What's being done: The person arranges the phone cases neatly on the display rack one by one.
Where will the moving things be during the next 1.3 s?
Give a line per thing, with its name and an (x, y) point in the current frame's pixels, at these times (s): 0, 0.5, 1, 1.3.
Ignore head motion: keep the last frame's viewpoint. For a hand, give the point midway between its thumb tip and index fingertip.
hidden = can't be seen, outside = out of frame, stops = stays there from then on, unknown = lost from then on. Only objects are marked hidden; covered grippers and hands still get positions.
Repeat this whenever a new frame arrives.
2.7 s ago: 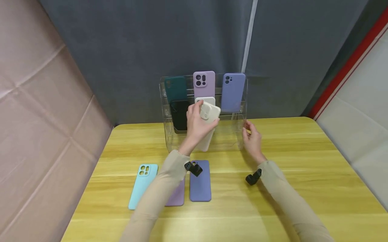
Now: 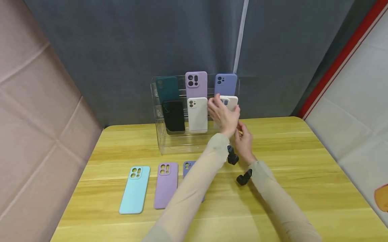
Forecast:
left hand: (229, 99) (228, 98) (226, 96) (219, 98)

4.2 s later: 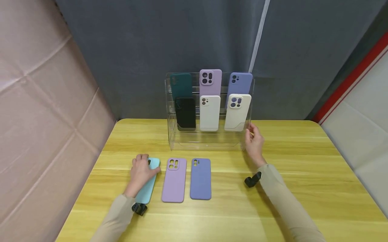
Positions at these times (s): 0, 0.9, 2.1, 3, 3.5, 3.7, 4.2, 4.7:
light turquoise phone case: (147, 181) (159, 161) (185, 130) (185, 132) stops
left hand: (151, 163) (163, 142) (187, 115) (186, 118) (188, 120) (188, 120) (187, 121) (181, 124)

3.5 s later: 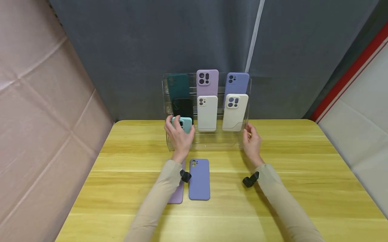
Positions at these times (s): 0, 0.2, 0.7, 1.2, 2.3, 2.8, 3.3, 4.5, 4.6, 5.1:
lilac phone case: (175, 182) (175, 182) (175, 182) (175, 182) (175, 182) (175, 182) (173, 181) (179, 174) (180, 172) (192, 159)
left hand: (185, 121) (185, 120) (185, 122) (178, 125) (176, 150) (180, 160) (180, 166) (185, 157) (187, 156) (196, 143)

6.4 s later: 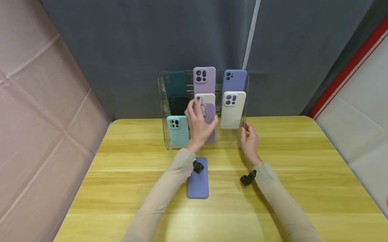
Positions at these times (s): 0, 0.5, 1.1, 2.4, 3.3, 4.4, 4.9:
lilac phone case: (206, 122) (207, 124) (207, 127) (204, 130) stops
left hand: (209, 107) (210, 110) (211, 114) (209, 124) (201, 152) (201, 167) (203, 164)

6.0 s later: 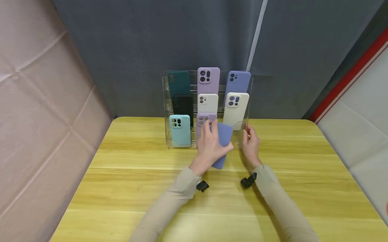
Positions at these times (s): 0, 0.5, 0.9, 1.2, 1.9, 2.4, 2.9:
periwinkle blue phone case: (222, 145) (227, 124) (231, 118) (234, 118) (234, 125) (233, 129) (232, 132)
left hand: (223, 131) (232, 111) (238, 106) (241, 106) (241, 114) (240, 119) (239, 120)

